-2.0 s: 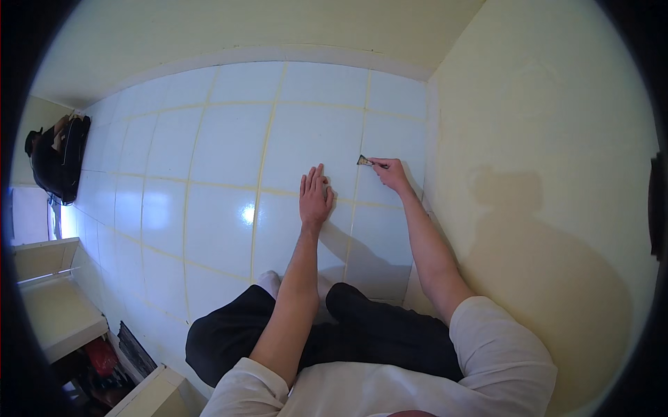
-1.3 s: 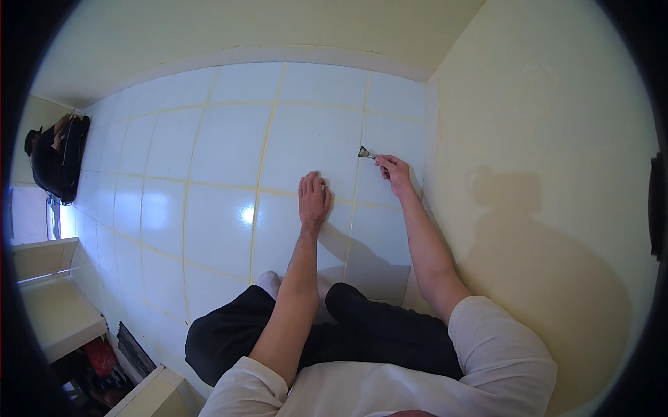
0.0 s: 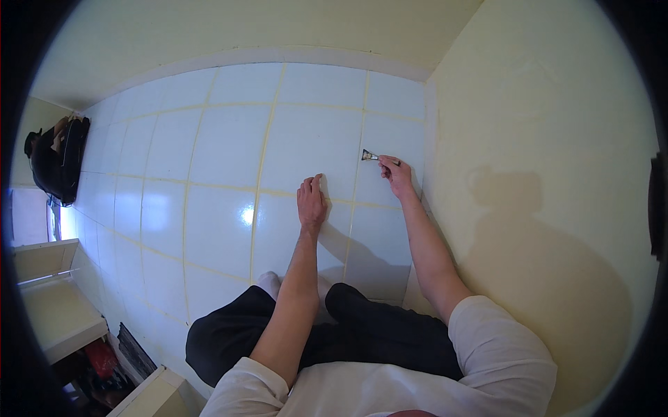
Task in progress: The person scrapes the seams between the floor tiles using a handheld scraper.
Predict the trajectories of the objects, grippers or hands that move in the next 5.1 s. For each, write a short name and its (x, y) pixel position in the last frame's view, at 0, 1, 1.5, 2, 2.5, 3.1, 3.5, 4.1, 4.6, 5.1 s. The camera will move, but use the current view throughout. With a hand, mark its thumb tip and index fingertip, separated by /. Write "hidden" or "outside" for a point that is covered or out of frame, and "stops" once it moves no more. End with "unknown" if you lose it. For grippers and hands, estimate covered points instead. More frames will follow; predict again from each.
left hand: (318, 190)/(319, 174) (318, 197)/(327, 177) (317, 197)/(327, 176) (318, 198)/(327, 176) (316, 196)/(326, 176) (319, 196)/(328, 174) (323, 186)/(332, 164) stops

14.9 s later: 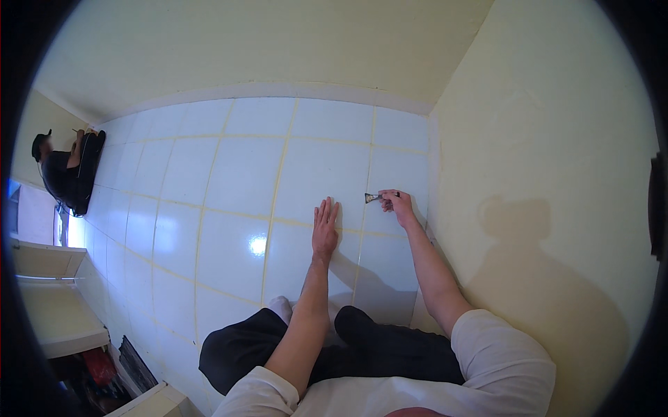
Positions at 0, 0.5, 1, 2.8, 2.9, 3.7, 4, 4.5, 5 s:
left hand: (327, 227)/(337, 202) (328, 227)/(337, 203) (327, 226)/(337, 200) (328, 227)/(336, 202) (327, 227)/(336, 203) (336, 218)/(337, 201) (338, 218)/(337, 201) stops

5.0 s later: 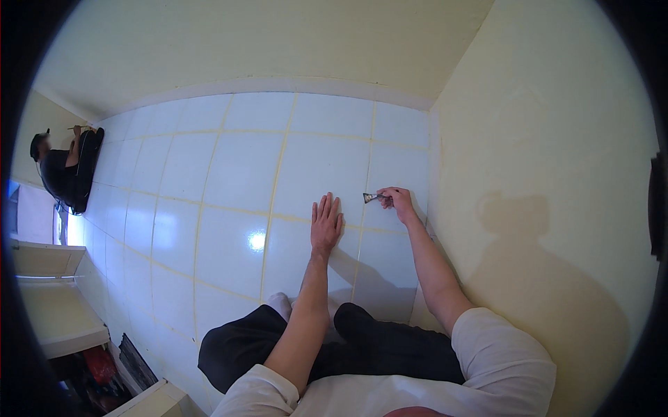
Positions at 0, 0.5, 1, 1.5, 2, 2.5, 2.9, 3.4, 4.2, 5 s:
right hand: (385, 193)/(379, 192) (386, 194)/(380, 193) (386, 194)/(380, 193) (387, 192)/(379, 193) (388, 190)/(379, 193) (388, 178)/(379, 193) stops

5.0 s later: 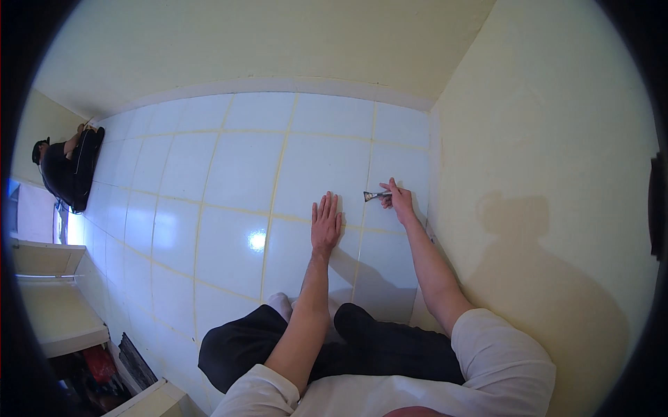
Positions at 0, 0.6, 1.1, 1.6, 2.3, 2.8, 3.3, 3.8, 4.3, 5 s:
right hand: (390, 178)/(380, 186) (390, 180)/(379, 190) (388, 182)/(380, 192) (387, 183)/(380, 193) (377, 196)/(385, 195) (378, 202)/(381, 199) (381, 203)/(383, 202) (375, 204)/(381, 207) (375, 199)/(378, 199) (373, 202)/(377, 200)

